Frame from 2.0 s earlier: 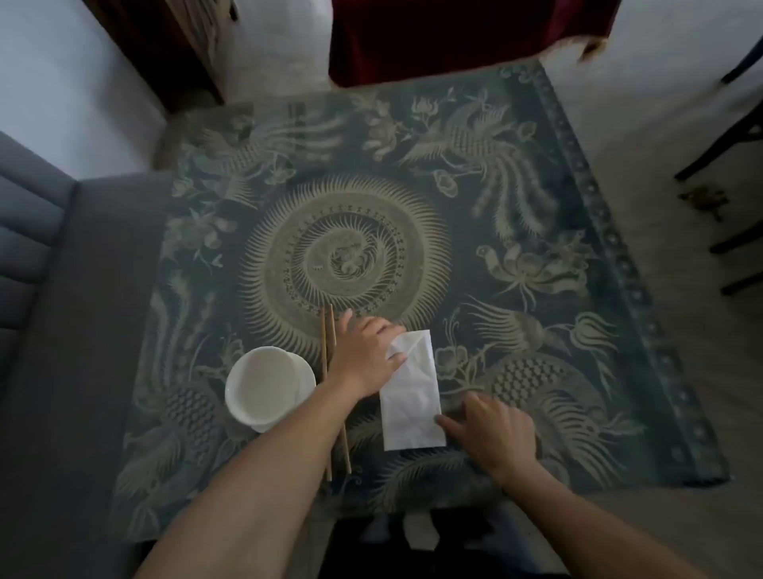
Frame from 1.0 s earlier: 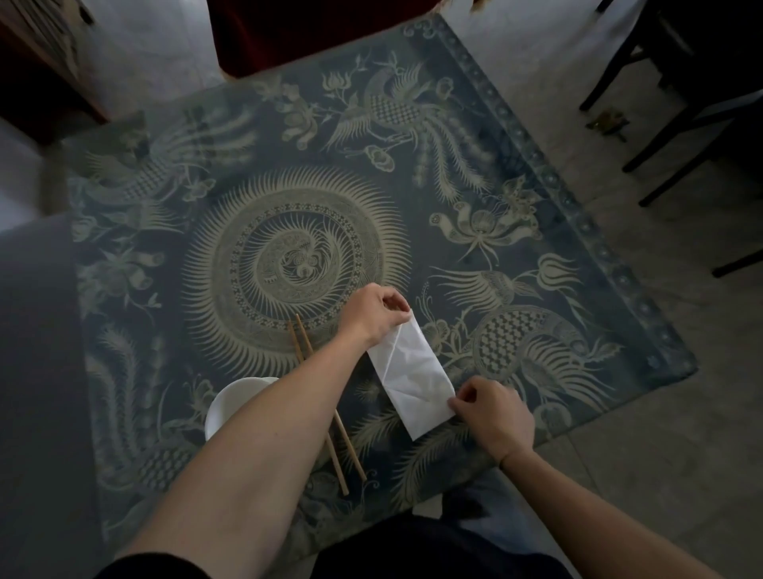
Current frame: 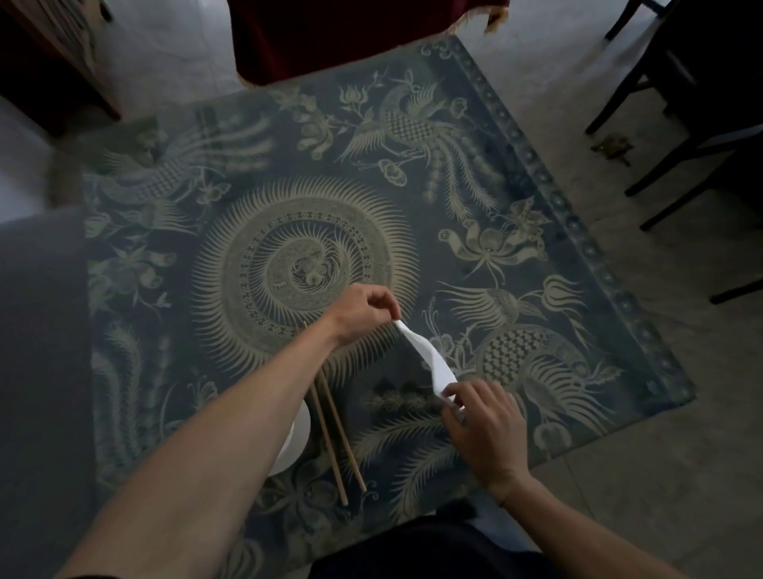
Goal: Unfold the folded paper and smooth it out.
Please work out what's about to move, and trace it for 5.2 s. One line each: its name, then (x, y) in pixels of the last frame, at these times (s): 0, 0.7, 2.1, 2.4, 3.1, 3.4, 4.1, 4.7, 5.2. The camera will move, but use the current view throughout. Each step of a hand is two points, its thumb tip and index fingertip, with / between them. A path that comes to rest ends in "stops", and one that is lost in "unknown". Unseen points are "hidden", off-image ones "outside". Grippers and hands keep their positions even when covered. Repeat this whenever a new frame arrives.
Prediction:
white paper napkin: (433, 361) (407, 344) (405, 350) (401, 357) (407, 357) (405, 359) (404, 359) (402, 353) (407, 360)
left hand: (387, 318)/(398, 319) (396, 327)/(395, 354) (395, 350)/(391, 359) (375, 359)/(381, 356) (363, 363)/(348, 343) (355, 361)/(340, 331) (397, 388)/(368, 336) (418, 352)/(395, 319) (391, 355)/(365, 324)
right hand: (448, 406)/(452, 398) (431, 392)/(435, 392) (424, 346)/(416, 350) (419, 350)/(418, 357) (461, 358)/(463, 350) (454, 346)/(464, 317) (428, 381)/(434, 320) (415, 355)/(412, 315) (423, 351)/(439, 307)

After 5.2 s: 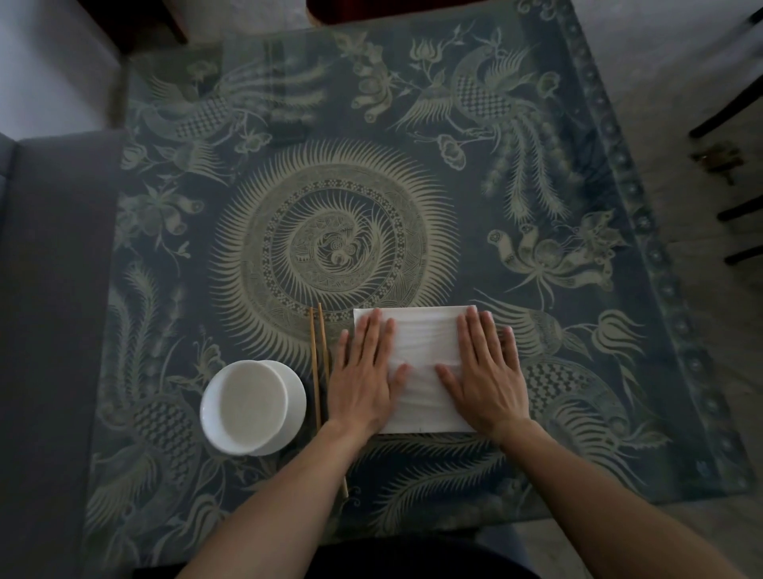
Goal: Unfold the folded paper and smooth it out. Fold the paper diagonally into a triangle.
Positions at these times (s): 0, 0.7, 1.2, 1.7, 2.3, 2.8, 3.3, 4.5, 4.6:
left hand: (405, 361)/(384, 319) (413, 318)/(410, 286) (476, 303)/(478, 297) (473, 298)/(474, 295) (421, 326)/(429, 324) (395, 356)/(403, 355) (373, 411)/(383, 406) (407, 388)/(409, 384) (409, 388)/(409, 384)
right hand: (441, 364)/(470, 318) (491, 367)/(518, 338) (478, 372)/(495, 345) (461, 345)/(477, 341) (453, 359)/(455, 344) (482, 404)/(481, 389) (484, 421)/(481, 401) (504, 400)/(506, 392) (505, 396)/(508, 389)

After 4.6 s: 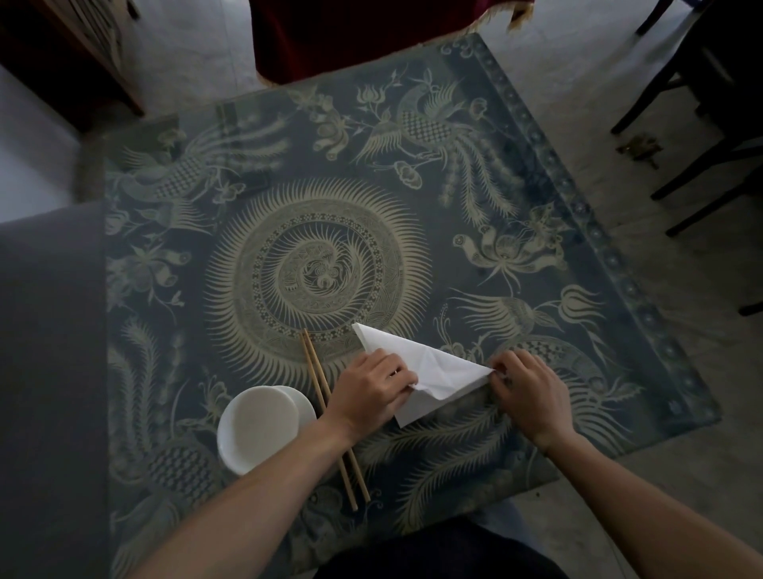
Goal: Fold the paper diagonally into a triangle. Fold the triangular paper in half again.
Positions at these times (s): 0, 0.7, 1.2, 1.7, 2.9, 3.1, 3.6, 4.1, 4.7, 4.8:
white paper napkin: (426, 375) (423, 375) (425, 375) (422, 376) (420, 377) (421, 377) (420, 373) (420, 374) (406, 375) (404, 376)
left hand: (408, 384)/(408, 381) (404, 419)/(404, 412) (404, 419)/(402, 413) (405, 423)/(400, 417) (390, 368)/(372, 329) (380, 362)/(359, 324) (408, 386)/(398, 342) (376, 356)/(362, 322) (382, 338)/(374, 331) (382, 335)/(376, 330)
right hand: (495, 377)/(496, 370) (495, 387)/(491, 372) (502, 383)/(500, 371) (513, 382)/(508, 366) (456, 391)/(477, 349) (483, 386)/(507, 347) (429, 405)/(443, 355) (471, 398)/(486, 356) (418, 363)/(422, 335) (416, 362)/(422, 338)

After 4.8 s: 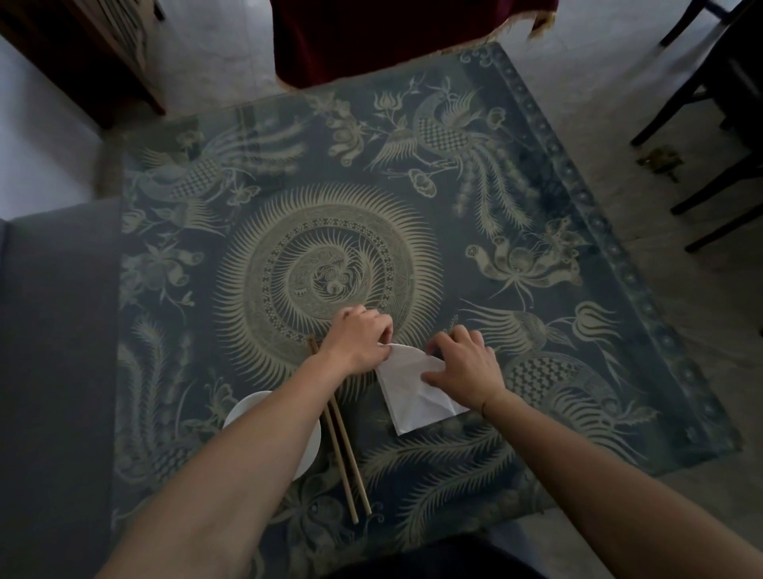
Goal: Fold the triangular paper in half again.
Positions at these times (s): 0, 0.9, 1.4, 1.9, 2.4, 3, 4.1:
white paper napkin: (411, 387) (424, 366) (430, 374) (427, 384) (429, 367) (418, 365) (443, 386)
left hand: (391, 344)/(385, 339) (395, 340)/(366, 310) (417, 353)/(388, 315) (434, 342)/(415, 347) (432, 332)/(424, 325) (423, 333)/(414, 328) (424, 398)/(433, 382)
right hand: (424, 374)/(432, 349) (434, 345)/(433, 333) (443, 357)/(445, 329) (441, 368)/(439, 333) (455, 452)/(450, 409) (437, 413)/(439, 378) (488, 442)/(475, 415)

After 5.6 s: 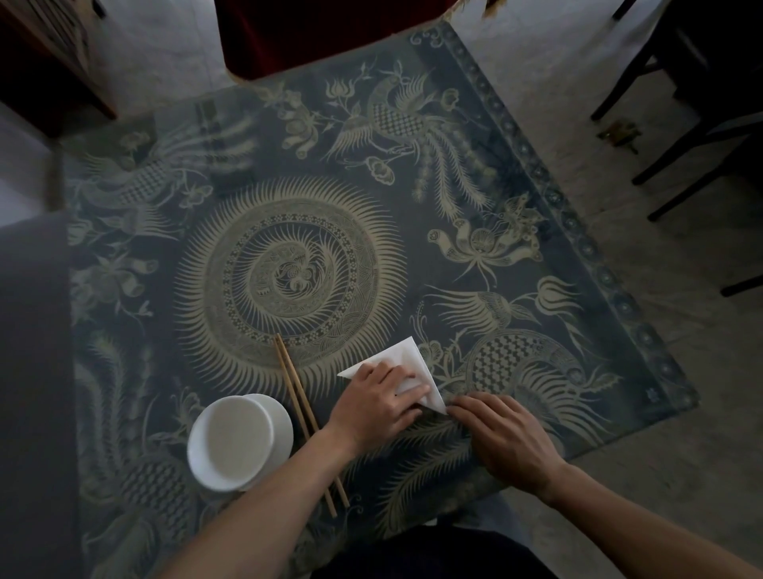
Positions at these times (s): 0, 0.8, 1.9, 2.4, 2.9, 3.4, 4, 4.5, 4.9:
white paper napkin: (402, 368) (399, 366) (399, 366) (393, 368) (397, 364) (388, 366) stops
left hand: (418, 407)/(421, 383) (416, 394)/(408, 353) (393, 390)/(382, 353) (364, 407)/(347, 372) (410, 401)/(393, 355) (391, 393)/(367, 350) (380, 394)/(360, 351) (389, 393)/(377, 349) (373, 390)/(351, 349)
right hand: (471, 430)/(451, 408) (451, 426)/(436, 388) (414, 368)/(410, 329) (416, 363)/(409, 330) (411, 395)/(411, 344) (411, 411)/(411, 359) (426, 436)/(424, 383) (403, 417)/(404, 363) (422, 437)/(422, 383)

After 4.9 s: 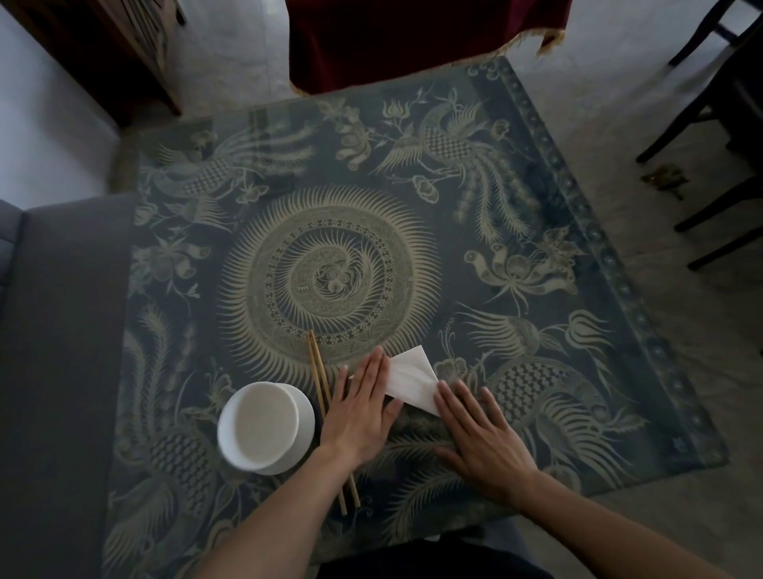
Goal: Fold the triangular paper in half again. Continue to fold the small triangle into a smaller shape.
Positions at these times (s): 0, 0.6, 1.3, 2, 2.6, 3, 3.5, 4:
left hand: (398, 396)/(380, 354) (380, 374)/(363, 348) (393, 356)/(387, 353) (389, 399)/(394, 387) (401, 419)/(400, 401) (404, 437)/(400, 399) (400, 439)/(397, 406) (391, 415)/(387, 408)
right hand: (439, 449)/(444, 397) (433, 399)/(426, 360) (428, 433)/(425, 388) (424, 426)/(420, 390) (440, 422)/(433, 391) (426, 425)/(425, 379) (441, 416)/(439, 373) (438, 432)/(437, 401)

